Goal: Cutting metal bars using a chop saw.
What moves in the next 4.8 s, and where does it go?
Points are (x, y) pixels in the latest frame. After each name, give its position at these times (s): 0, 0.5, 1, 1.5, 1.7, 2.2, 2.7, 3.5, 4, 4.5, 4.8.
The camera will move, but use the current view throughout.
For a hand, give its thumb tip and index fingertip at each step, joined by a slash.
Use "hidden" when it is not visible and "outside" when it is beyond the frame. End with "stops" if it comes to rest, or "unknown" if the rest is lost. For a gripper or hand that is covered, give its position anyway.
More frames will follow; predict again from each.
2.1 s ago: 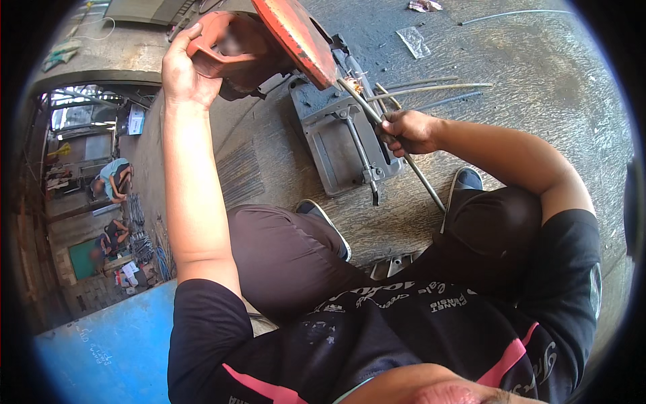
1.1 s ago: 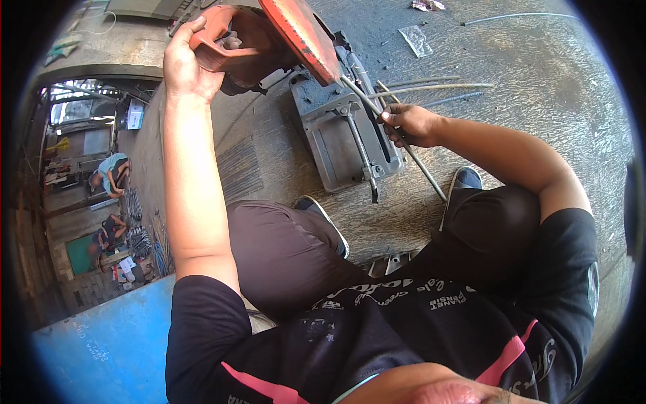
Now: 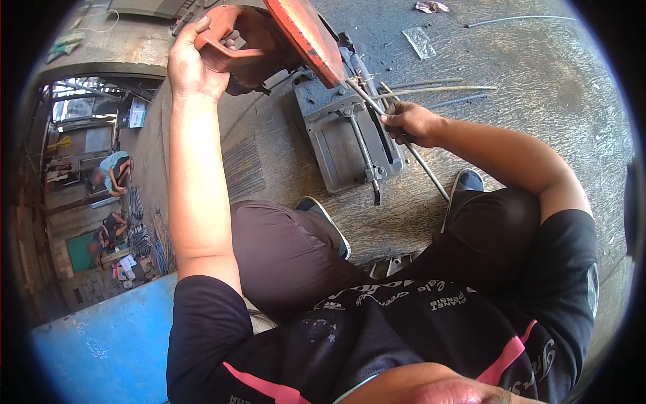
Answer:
short round steel bar: (401, 135) (402, 134) (400, 136) (399, 140) (397, 142) (405, 136) (400, 138) (405, 135) (393, 142) stops
right hand: (381, 118)/(384, 120) (380, 120)/(387, 119) (381, 120)/(387, 122) (382, 116)/(380, 125) (381, 116)/(375, 128) (379, 111)/(383, 117) (379, 115)/(382, 121) (381, 106)/(379, 113) (375, 111)/(373, 122) stops

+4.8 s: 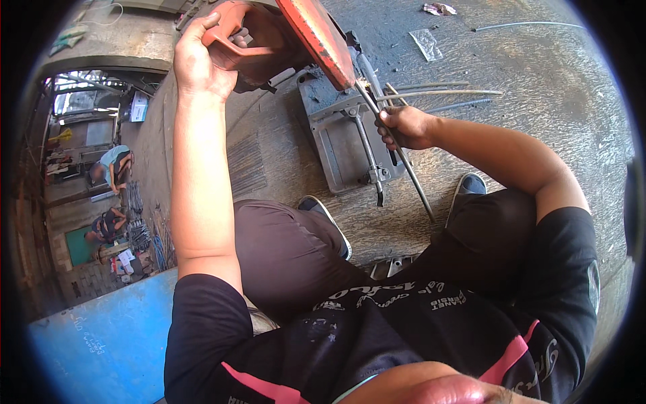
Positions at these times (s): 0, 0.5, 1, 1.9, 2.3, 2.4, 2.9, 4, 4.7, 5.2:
short round steel bar: (399, 148) (395, 139) (403, 135) (391, 139) (433, 94) (438, 76) (428, 63) stops
right hand: (378, 115)/(378, 124) (374, 115)/(381, 120) (378, 122)/(390, 117) (375, 123)/(381, 126) (402, 87)/(401, 89) (406, 73)/(407, 72) (392, 70)/(392, 67) stops

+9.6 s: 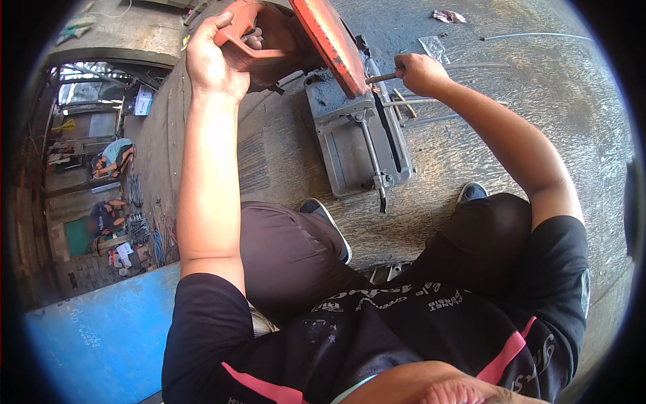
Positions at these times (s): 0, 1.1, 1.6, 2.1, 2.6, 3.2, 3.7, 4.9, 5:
short round steel bar: (438, 69) (332, 74) (220, 182) (230, 178) (230, 108) (227, 157) (224, 163) (394, 147) (395, 147)
left hand: (222, 17)/(245, 10) (196, 21)/(212, 14) (133, 143)/(155, 119) (134, 94)/(154, 93) (121, 129)/(153, 119) (194, 145)/(194, 123) (152, 129)/(163, 89) (222, 127)/(218, 110) (223, 128)/(221, 108)
right hand: (401, 72)/(402, 71) (314, 9)/(299, 47) (233, 181)/(246, 163) (239, 208)/(197, 185) (220, 132)/(231, 111) (228, 166)/(250, 142) (222, 168)/(244, 153) (394, 147)/(395, 144) (401, 153)/(402, 149)

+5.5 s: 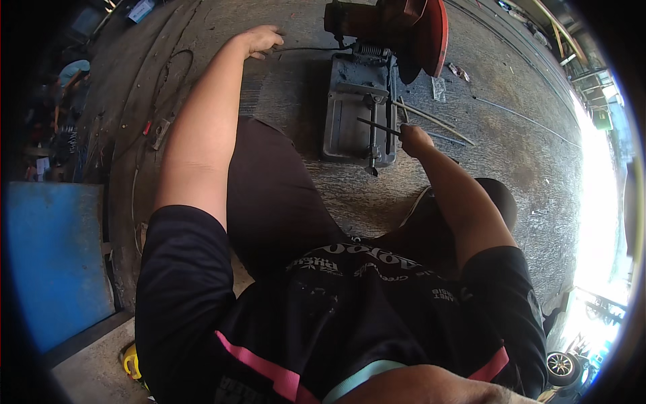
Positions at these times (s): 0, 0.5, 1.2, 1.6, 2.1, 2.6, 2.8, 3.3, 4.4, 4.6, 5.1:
short round steel bar: (407, 136) (447, 153) (441, 132) (413, 134) (418, 136) (420, 137) (417, 137) (411, 137) (408, 135) (410, 136) (413, 132)
orange chop saw: (397, 26) (397, 26) (402, 21) (405, 24) (414, 27) (407, 26) (409, 26) (414, 26) stops
left hand: (282, 42)/(284, 32) outside outside outside outside outside outside outside stops
right hand: (405, 138)/(403, 136) (443, 150)/(441, 149) (442, 130)/(436, 130) (415, 121)/(406, 123) (416, 124)/(409, 124) (417, 125)/(413, 127) (413, 124)/(411, 126) (407, 123)/(405, 127) (403, 127)/(402, 125) (404, 128)/(405, 125) (412, 121)/(405, 122)

